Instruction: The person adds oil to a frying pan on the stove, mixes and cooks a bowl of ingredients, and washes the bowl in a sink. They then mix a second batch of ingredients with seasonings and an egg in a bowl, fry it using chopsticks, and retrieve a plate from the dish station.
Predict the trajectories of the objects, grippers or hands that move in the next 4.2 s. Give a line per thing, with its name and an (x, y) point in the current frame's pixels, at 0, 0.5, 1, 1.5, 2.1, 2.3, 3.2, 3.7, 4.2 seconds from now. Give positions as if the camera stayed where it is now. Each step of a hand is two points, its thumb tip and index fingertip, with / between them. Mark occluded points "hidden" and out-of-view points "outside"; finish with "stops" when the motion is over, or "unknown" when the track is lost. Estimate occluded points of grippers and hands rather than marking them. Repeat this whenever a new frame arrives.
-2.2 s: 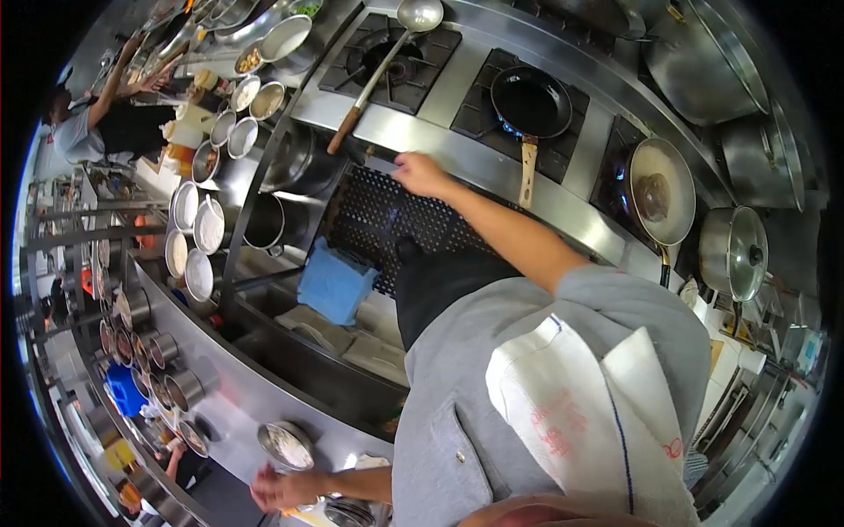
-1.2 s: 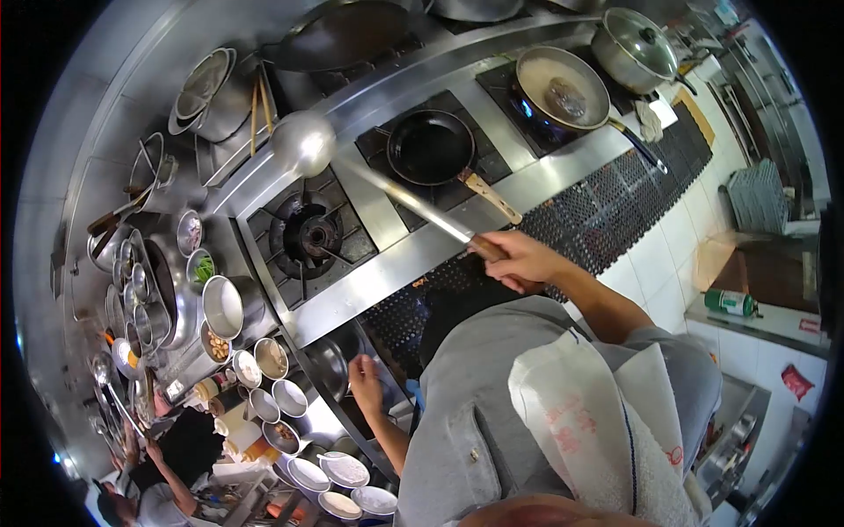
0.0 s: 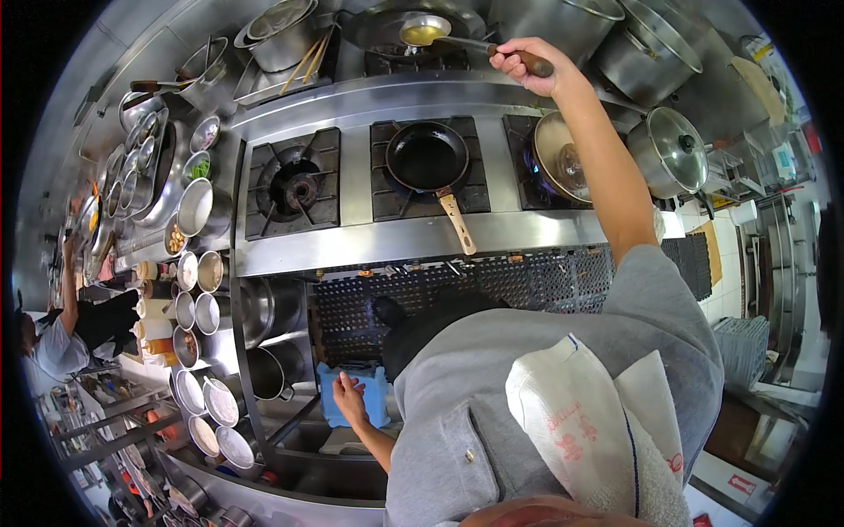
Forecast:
steel ladle with wooden handle: (472, 45) (516, 62) (498, 206) (495, 215) (487, 68) (457, 49) (464, 70) (377, 195) (312, 195)
left hand: (341, 373)/(348, 374) (350, 364)/(355, 367) (345, 390)/(349, 390) (343, 403)/(347, 405) (347, 388)/(353, 391) (352, 396)/(358, 399) (365, 428)/(372, 429) (370, 438)/(378, 440) outside
right hand: (499, 47)/(501, 53) (574, 77)/(550, 85) (546, 234)/(541, 235) (517, 270)/(516, 253) (534, 95)/(524, 100) (471, 78)/(476, 82) (473, 107)/(474, 94) (389, 256)/(393, 251) (327, 226)/(339, 208)

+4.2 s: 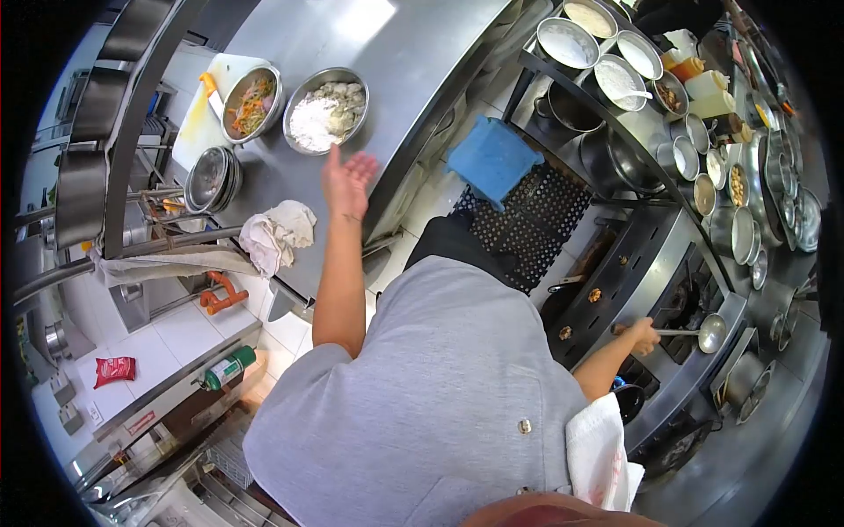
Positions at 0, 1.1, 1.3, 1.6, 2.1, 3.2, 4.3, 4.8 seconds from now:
steel mixing bowl of floured shredded vegetables: (326, 111) (554, 275) (547, 317) (532, 340) (516, 364) (419, 416) (408, 419) (408, 418)
left hand: (337, 149)/(345, 150) (529, 257)/(561, 241) (530, 301)/(558, 292) (529, 320)/(553, 322) (532, 344)/(549, 356) (437, 404)/(443, 421) (425, 411)/(429, 423) (428, 406)/(431, 423)
right hand: (649, 321)/(649, 336) (534, 300)/(553, 250) (525, 321)/(554, 299) (519, 344)/(557, 331) (519, 353)/(541, 367) (438, 399)/(434, 418) (416, 415)/(421, 428) (415, 409)/(421, 425)

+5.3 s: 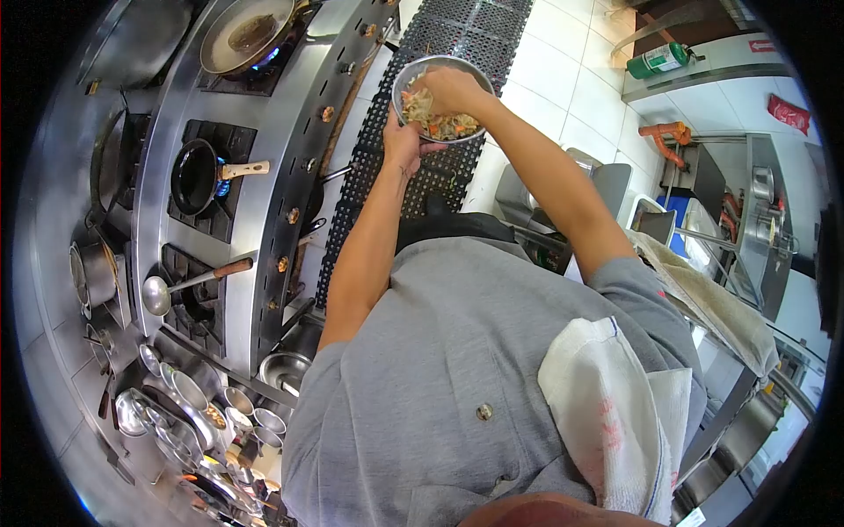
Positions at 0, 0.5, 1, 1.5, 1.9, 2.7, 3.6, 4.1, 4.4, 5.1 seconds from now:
steel mixing bowl of floured shredded vegetables: (443, 100) (445, 87) (453, 94) (456, 102) (454, 96) (441, 98) (454, 91) (464, 98) (450, 96) (466, 106)
left hand: (424, 125)/(411, 94) (429, 110)/(408, 83) (432, 121)/(419, 91) (430, 123)/(425, 95) (427, 117)/(418, 84) (419, 124)/(387, 99) (433, 119)/(406, 89) (444, 123)/(415, 90) (435, 124)/(418, 94) (446, 131)/(430, 102)
right hand: (436, 108)/(415, 90) (436, 91)/(434, 59) (443, 104)/(435, 75) (441, 115)/(426, 87) (422, 112)/(414, 88) (418, 101)/(422, 70) (438, 96)/(439, 61) (437, 101)/(451, 68) (456, 105)/(455, 64) (435, 112)/(441, 79)

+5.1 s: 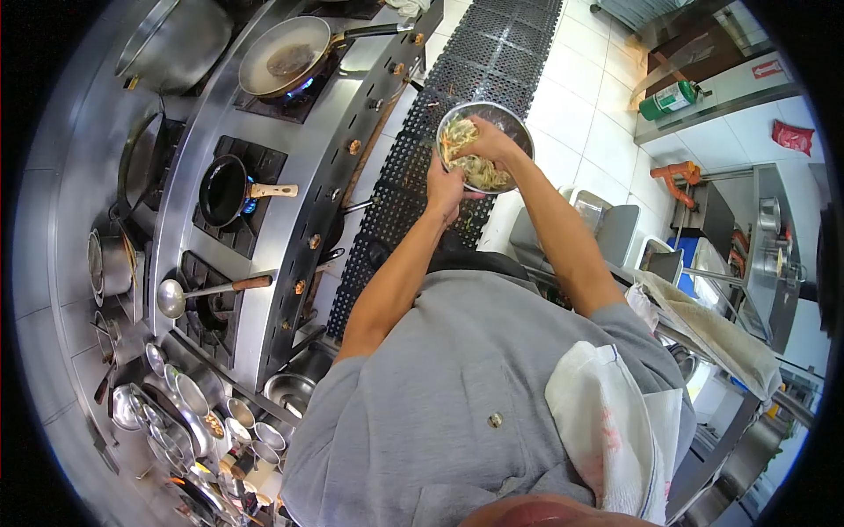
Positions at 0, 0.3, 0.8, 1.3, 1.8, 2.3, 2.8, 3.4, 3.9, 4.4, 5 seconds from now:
steel mixing bowl of floured shredded vegetables: (484, 148) (468, 141) (477, 144) (480, 132) (472, 116) (476, 134) (490, 143) (472, 127) (458, 120) (460, 126) (485, 129)
left hand: (465, 171)/(452, 143) (451, 166)/(442, 141) (458, 167)/(449, 142) (453, 151)/(450, 124) (454, 138)/(443, 108) (459, 161)/(443, 132) (465, 163)/(460, 133) (453, 154)/(444, 125) (438, 143)/(422, 114) (443, 153)/(429, 125) (464, 156)/(443, 123)
right hand: (456, 152)/(462, 121) (476, 150)/(472, 118) (482, 148)/(476, 111) (455, 118)/(456, 100) (449, 115)/(457, 82) (460, 130)/(471, 102) (460, 150)/(450, 118) (479, 112)/(470, 91) (453, 145)/(434, 117) (464, 138)/(454, 103) (470, 137)/(479, 101)

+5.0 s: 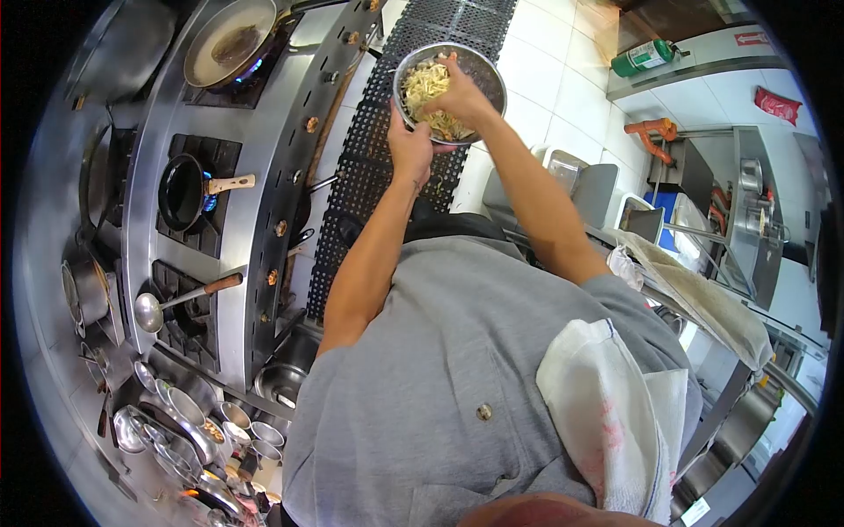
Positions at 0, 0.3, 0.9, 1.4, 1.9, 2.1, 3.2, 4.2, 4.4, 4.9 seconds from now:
steel mixing bowl of floured shredded vegetables: (450, 94) (439, 98) (451, 99) (447, 91) (446, 94) (447, 89) (452, 94) (451, 117) (443, 107) (427, 104)
left hand: (428, 125)/(402, 91) (422, 123)/(410, 97) (427, 119)/(416, 94) (424, 118)/(408, 86) (421, 114)/(411, 87) (429, 113)/(412, 82) (431, 117)/(416, 87) (424, 134)/(420, 108) (419, 132)/(414, 109) (405, 134)/(396, 102)
right hand: (433, 103)/(441, 64) (446, 94)/(436, 65) (443, 102)/(442, 71) (464, 89)/(452, 57) (454, 102)/(443, 72) (454, 102)/(446, 60) (463, 90)/(449, 62) (441, 145)/(411, 120) (451, 118)/(423, 92) (440, 145)/(414, 124)

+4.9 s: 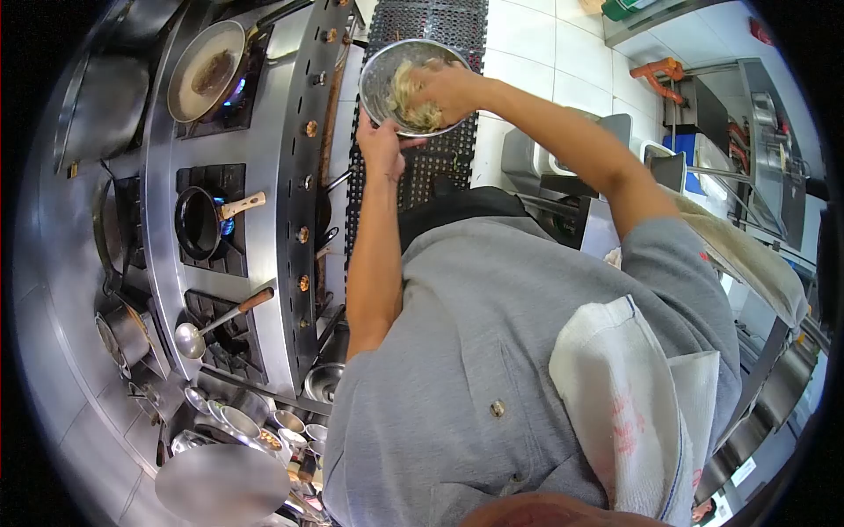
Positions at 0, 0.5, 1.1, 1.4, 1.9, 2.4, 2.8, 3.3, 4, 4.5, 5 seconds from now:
steel mixing bowl of floured shredded vegetables: (417, 87) (426, 84) (437, 75) (447, 77) (439, 63) (440, 60) (435, 54) (451, 91) (433, 92) (434, 95) (431, 85)
left hand: (401, 122)/(385, 92) (416, 114)/(384, 88) (422, 107)/(398, 77) (430, 98)/(414, 78) (422, 92)/(401, 60) (423, 89)/(401, 56) (417, 89)/(397, 57) (429, 117)/(414, 86) (413, 118)/(394, 92) (419, 124)/(388, 99) (417, 116)/(396, 89)
right hand: (441, 126)/(409, 109) (432, 103)/(413, 67) (449, 85)/(431, 50) (437, 83)/(424, 59) (440, 54)/(422, 37) (441, 41)/(419, 29) (460, 55)/(447, 33) (444, 122)/(418, 98) (462, 112)/(421, 105) (433, 93)/(418, 63) (442, 81)/(429, 64)

